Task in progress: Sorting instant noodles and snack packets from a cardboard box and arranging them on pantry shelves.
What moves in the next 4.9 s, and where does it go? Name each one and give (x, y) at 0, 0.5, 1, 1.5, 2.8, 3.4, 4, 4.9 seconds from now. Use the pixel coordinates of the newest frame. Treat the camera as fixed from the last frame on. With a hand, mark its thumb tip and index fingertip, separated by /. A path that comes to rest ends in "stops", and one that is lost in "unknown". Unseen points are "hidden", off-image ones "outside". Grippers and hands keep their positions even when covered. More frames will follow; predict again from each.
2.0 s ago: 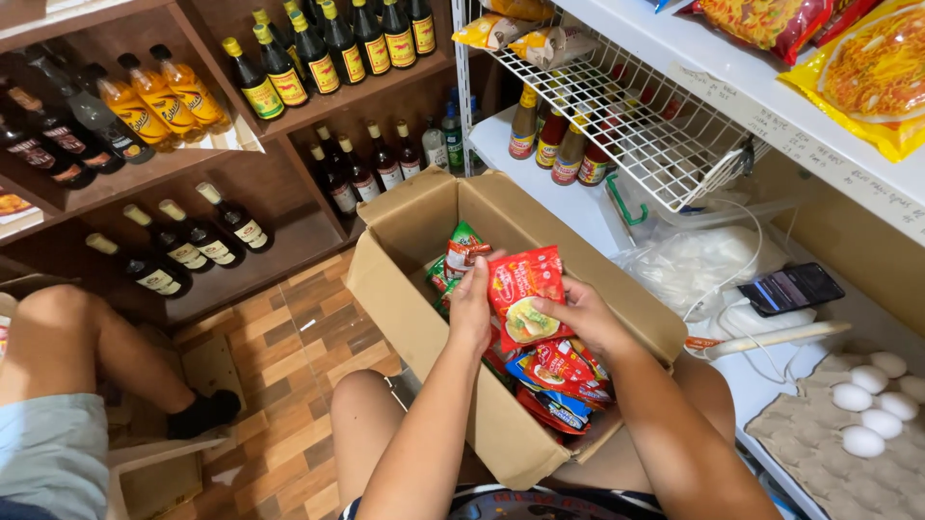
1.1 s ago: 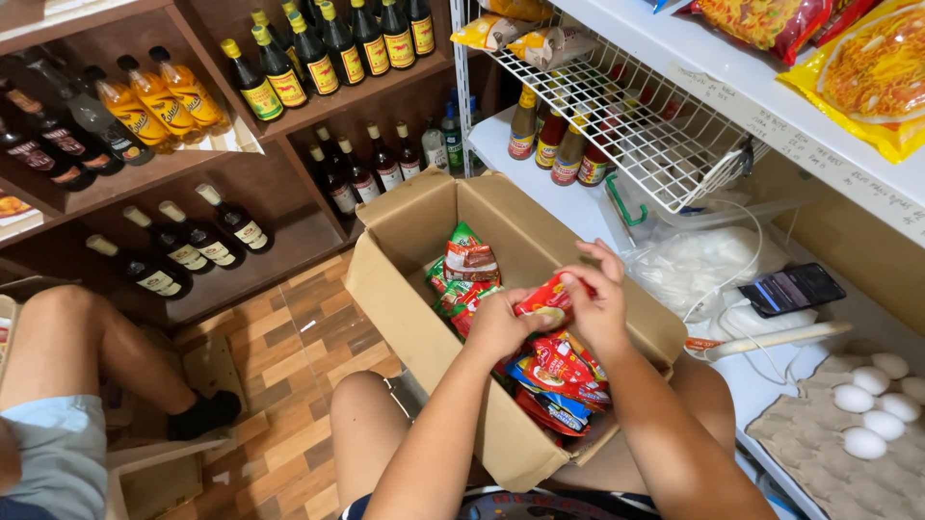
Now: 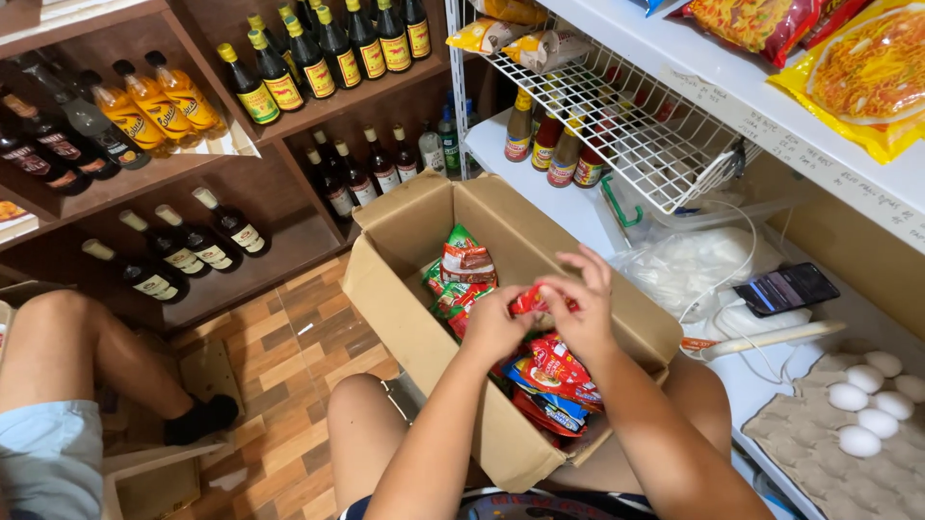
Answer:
red chicken noodle packet: (535, 300) (534, 288) (542, 284) (851, 207) outside outside outside outside
left hand: (538, 316)/(530, 290) (522, 287)/(522, 273) (523, 286)/(523, 275) (712, 212)/(716, 168) outside outside outside (816, 240)/(864, 181)
right hand: (544, 290)/(542, 280) (564, 270)/(560, 263) (559, 303)/(562, 276) (860, 256)/(879, 210) outside outside outside outside

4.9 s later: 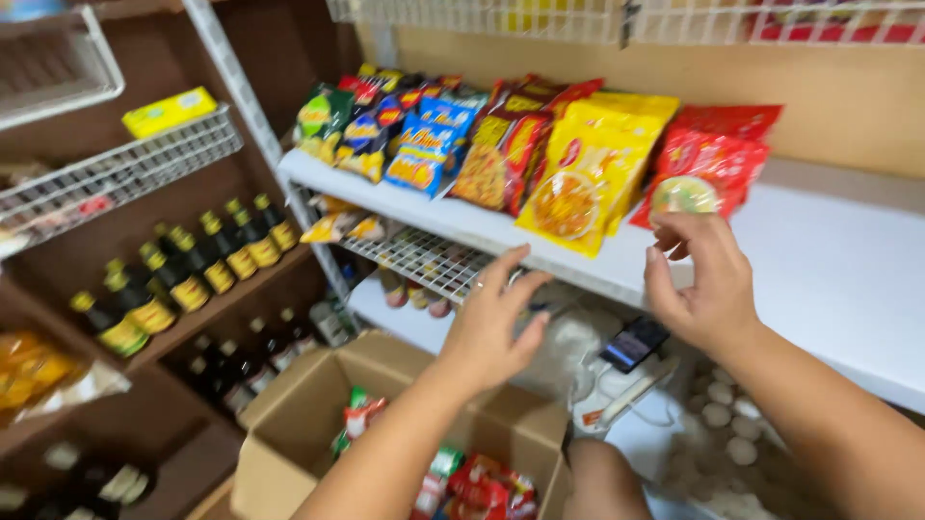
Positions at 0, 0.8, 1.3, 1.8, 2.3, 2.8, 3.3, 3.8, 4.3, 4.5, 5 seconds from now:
red chicken noodle packet: (484, 487) (457, 476) (454, 480) (442, 465) (419, 439) (430, 414) (405, 419) (423, 432) stops
left hand: (541, 320)/(545, 277) (413, 457)/(409, 436) (413, 489)/(417, 471) (415, 451)/(395, 429) (400, 438)/(388, 421) (409, 446)/(399, 419) (396, 434)/(367, 413) (392, 429)/(396, 420) (388, 432)/(398, 427) (385, 432)/(393, 428) (418, 448)/(414, 432)
right hand: (655, 252)/(661, 218) (452, 481)/(447, 458) (450, 498)/(444, 479) (444, 459)/(436, 455) (417, 428)/(416, 420) (455, 390)/(448, 386) (416, 426)/(421, 390) (426, 422)/(421, 404) (435, 412)/(427, 410) (434, 412)/(428, 410) (439, 412)/(431, 404)

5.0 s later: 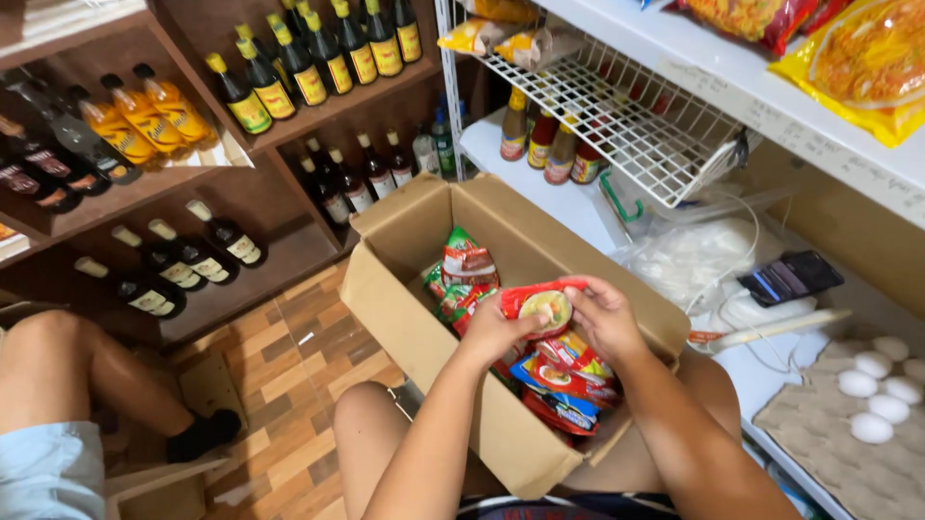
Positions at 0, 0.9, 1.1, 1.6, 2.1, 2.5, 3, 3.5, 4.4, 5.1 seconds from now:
red chicken noodle packet: (542, 309) (541, 299) (531, 302) (534, 306) (534, 315) (534, 313) (530, 311) (536, 312) (531, 298) (652, 259)
left hand: (546, 318)/(543, 301) (530, 295)/(523, 279) (500, 279)/(505, 280) (510, 290)/(500, 277) (537, 312)/(527, 303) (531, 306)/(523, 287) (530, 302)/(527, 287) (511, 286)/(527, 288) (527, 303)/(521, 283) (609, 244)/(611, 232)
right hand: (572, 291)/(564, 280) (578, 279)/(578, 266) (570, 282)/(571, 271) (570, 286)/(572, 282) (556, 298)/(565, 267) (547, 304)/(540, 301) (559, 291)/(549, 283) (576, 275)/(565, 276) (572, 274)/(564, 273) (675, 281)/(671, 245)

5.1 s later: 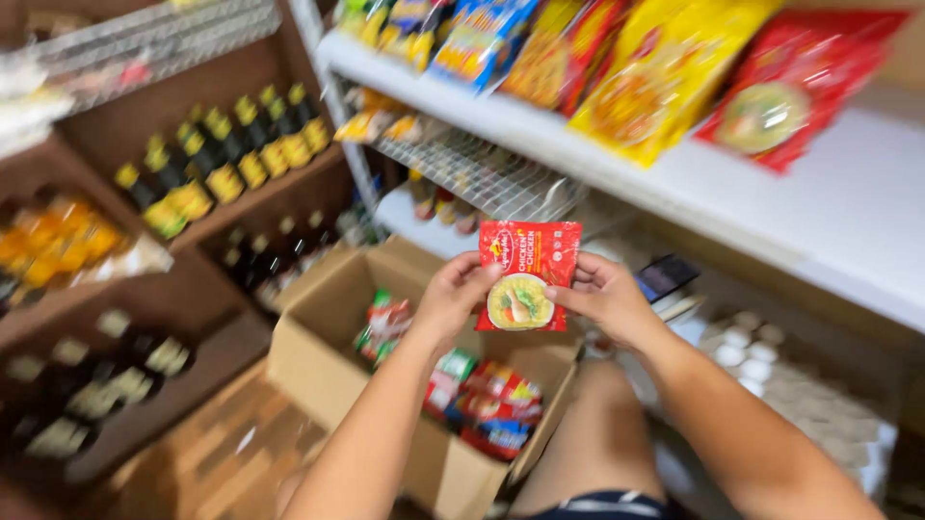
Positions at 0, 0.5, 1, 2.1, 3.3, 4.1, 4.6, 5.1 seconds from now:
red chicken noodle packet: (526, 276) (804, 123) (825, 116) (831, 112) (852, 86) hidden hidden hidden
orange spicy chicken noodle packet: (387, 321) (387, 321) (387, 321) (387, 321) (387, 321) (387, 321) (387, 321) (392, 342)
left hand: (494, 270)/(497, 261) (698, 226)/(693, 191) (790, 215)/(798, 160) (802, 226)/(806, 164) (693, 215)/(699, 144) (369, 314)/(356, 290) (348, 322)/(322, 303) (341, 317)/(324, 301)
right hand: (551, 291)/(543, 262) (817, 149)/(827, 125) (815, 142)/(824, 132) (918, 84)/(885, 93) (826, 102)/outside (411, 313)/(401, 276) (382, 351)/(364, 318) (387, 338)/(387, 331)

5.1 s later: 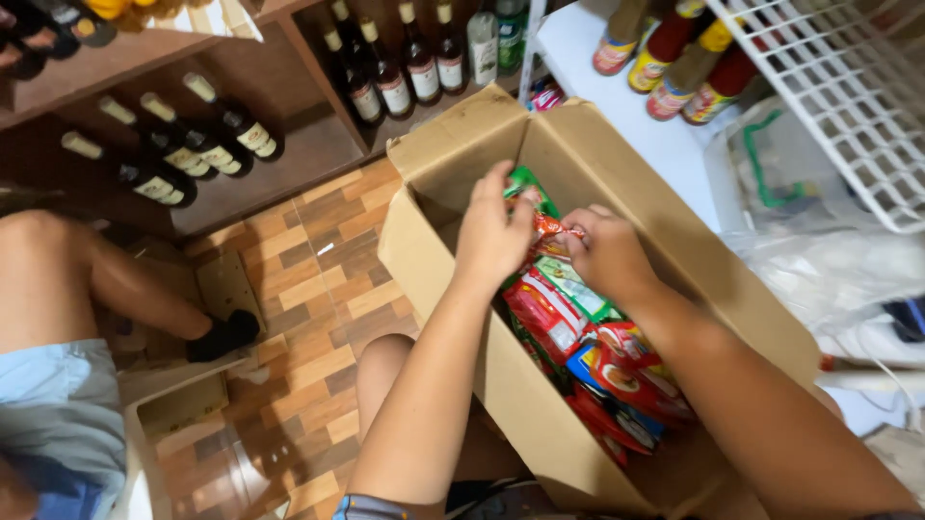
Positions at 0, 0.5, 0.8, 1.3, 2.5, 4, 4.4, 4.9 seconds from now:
orange spicy chicken noodle packet: (551, 234) (605, 253) (607, 252) (614, 268) (625, 258) (631, 242) (649, 231) (603, 226)
left hand: (528, 194)/(508, 160) (615, 231)/(628, 237) (651, 290)/(640, 253) (635, 264)/(640, 263) (622, 257)/(624, 245) (637, 274)/(626, 250) (640, 281)/(622, 241) (587, 246)/(569, 220)
right hand: (562, 236)/(564, 227) (684, 290)/(682, 280) (711, 262)/(714, 233) (699, 265)/(690, 257) (730, 257)/(728, 261) (684, 276)/(706, 241) (694, 278)/(700, 235) (670, 277)/(669, 254)

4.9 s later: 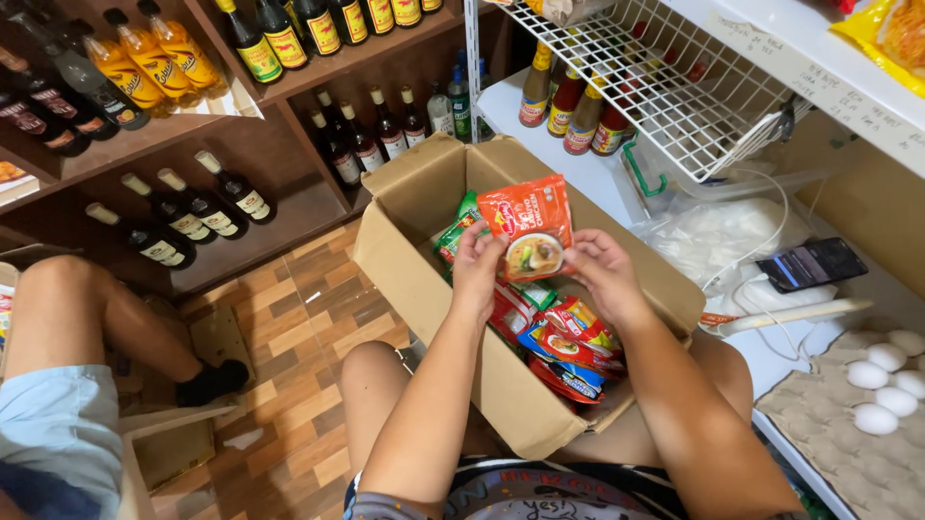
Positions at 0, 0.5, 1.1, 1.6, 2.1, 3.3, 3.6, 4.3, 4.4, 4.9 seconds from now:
orange spicy chicken noodle packet: (528, 228) (547, 234) outside outside outside outside outside hidden hidden hidden
left hand: (502, 236)/(489, 220) (511, 236)/(502, 219) (876, 216)/(903, 159) outside outside outside (710, 225)/(743, 192) (472, 280)/(475, 272) (469, 283)/(473, 276) (466, 285)/(472, 282)
right hand: (572, 253)/(571, 237) (554, 258)/(562, 233) outside outside outside outside (912, 199)/outside (507, 296)/(504, 287) (501, 318)/(508, 305) (513, 348)/(513, 324)

